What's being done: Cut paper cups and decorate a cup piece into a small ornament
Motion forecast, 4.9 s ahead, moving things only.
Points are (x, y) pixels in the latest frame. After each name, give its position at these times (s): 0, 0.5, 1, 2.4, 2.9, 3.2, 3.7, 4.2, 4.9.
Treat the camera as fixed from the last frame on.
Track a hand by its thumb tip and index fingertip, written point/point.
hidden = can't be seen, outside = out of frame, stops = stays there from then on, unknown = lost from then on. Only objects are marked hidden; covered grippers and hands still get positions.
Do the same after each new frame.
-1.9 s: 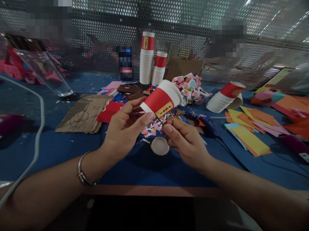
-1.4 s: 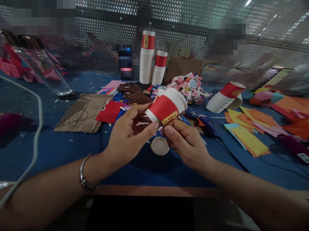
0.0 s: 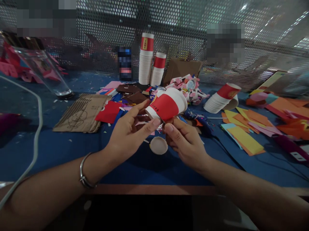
small metal snips: (163, 124) (163, 126) (162, 126) (162, 128) (163, 129) (163, 131) (164, 127) (163, 130) (164, 131)
left hand: (161, 122)/(156, 104) (162, 123)/(158, 105) (161, 126)/(156, 106) (160, 123)/(155, 105) (163, 131)/(157, 108) unknown
right hand: (165, 123)/(166, 135) (164, 127)/(167, 139) (163, 127)/(166, 139) (162, 130)/(163, 138) (163, 133)/(164, 141) (163, 134)/(162, 141) (163, 130)/(165, 139) (163, 133)/(159, 136) (163, 133)/(158, 137)

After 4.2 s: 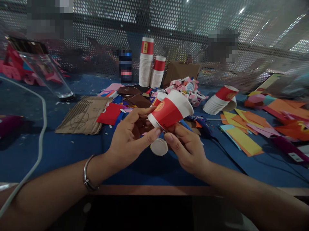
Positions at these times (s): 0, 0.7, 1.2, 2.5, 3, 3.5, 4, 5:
red and white paper cup: (170, 110) (169, 111) (169, 109) (163, 108) (170, 104) (166, 107) (163, 106) (163, 105)
small metal snips: (164, 132) (164, 132) (164, 130) (161, 129) (165, 126) (162, 126) stops
left hand: (165, 131)/(157, 112) (163, 134)/(156, 114) (164, 132)/(156, 112) (156, 128)/(147, 109) (160, 120)/(152, 106) (159, 121)/(151, 109) (158, 121)/(149, 109) (158, 122)/(147, 108)
right hand: (163, 134)/(160, 137) (164, 135)/(159, 138) (164, 132)/(166, 143) (160, 132)/(166, 144) (166, 126)/(167, 137) (162, 128)/(165, 139) (160, 128)/(162, 136) (162, 127)/(165, 138)

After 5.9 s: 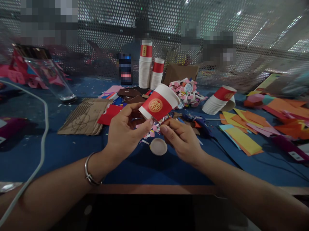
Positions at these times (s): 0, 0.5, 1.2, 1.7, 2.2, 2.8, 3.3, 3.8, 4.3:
red and white paper cup: (159, 104) (163, 107) (165, 108) (168, 105) (166, 108) stops
left hand: (156, 121)/(147, 105) (154, 124)/(153, 107) (153, 126)/(155, 105) (157, 117)/(155, 110) (157, 123)/(150, 116) (157, 127)/(146, 117) (158, 129)/(147, 121) (157, 129)/(147, 120) (155, 130)/(148, 120)

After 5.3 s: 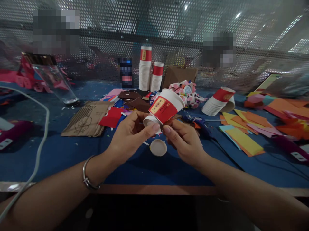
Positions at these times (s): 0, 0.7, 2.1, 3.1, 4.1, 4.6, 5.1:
red and white paper cup: (166, 107) (163, 109) (154, 122) hidden hidden hidden hidden
white round paper cup base: (151, 124) (147, 124) (138, 120) (145, 118) (147, 127) (147, 129) (148, 126)
small metal snips: (163, 127) (158, 128) (171, 119) (162, 119) hidden hidden (221, 75)
left hand: (161, 124)/(153, 120) (155, 126)/(154, 117) (141, 118)/(139, 112) (149, 116)/(146, 112) (150, 133)/(151, 119) (151, 136)/(151, 123) (153, 139)/(155, 115)
right hand: (162, 126)/(163, 136) (157, 131)/(158, 138) (164, 121)/(168, 120) (155, 127)/(162, 122) unknown

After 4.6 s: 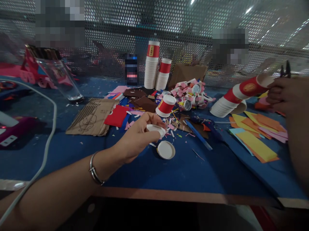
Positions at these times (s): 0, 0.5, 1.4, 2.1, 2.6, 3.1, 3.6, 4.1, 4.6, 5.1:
white round paper cup base: (155, 131) (158, 127) (166, 130) (159, 121) (159, 120) (158, 123) (159, 127) (158, 126) (158, 128) (157, 129)
small metal snips: hidden (239, 75) (177, 122) (173, 123) (170, 129) (167, 134) (166, 137) (171, 133) (172, 132) (175, 129)
left hand: (161, 138)/(160, 124) (163, 142)/(165, 116) (175, 144)/(172, 121) (169, 131)/(160, 114) (166, 134)/(160, 112) (163, 136)/(161, 115) (163, 141)/(165, 122) (163, 140)/(163, 119) (162, 139)/(166, 121) (161, 137)/(165, 123)

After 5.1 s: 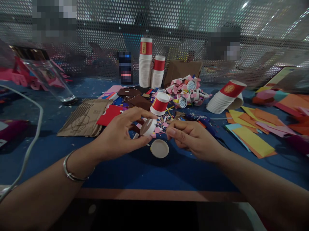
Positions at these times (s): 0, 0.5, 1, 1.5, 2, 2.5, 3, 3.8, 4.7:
white round paper cup base: (148, 128) (144, 133) (151, 146) (150, 146) (149, 149) (154, 145) (152, 135) (151, 140) (146, 144)
small metal snips: (165, 127) (163, 126) (168, 133) (168, 129) (163, 130) (168, 125) (162, 127) (164, 132) (159, 134)
left hand: (152, 136)/(156, 122) (159, 134)/(152, 137) (161, 147)/(154, 150) (164, 145)/(157, 149) (162, 149)/(155, 154) (166, 142)/(157, 150) (162, 132)/(159, 136) (165, 139)/(153, 146) (159, 146)/(152, 146)
right hand: (166, 129)/(173, 142) (161, 130)/(166, 134) (154, 138)/(162, 140) (155, 139)/(161, 140) (154, 144)/(160, 141) (161, 135)/(165, 136) (161, 134)/(164, 132) (162, 138)/(163, 136) (159, 140)/(162, 140)

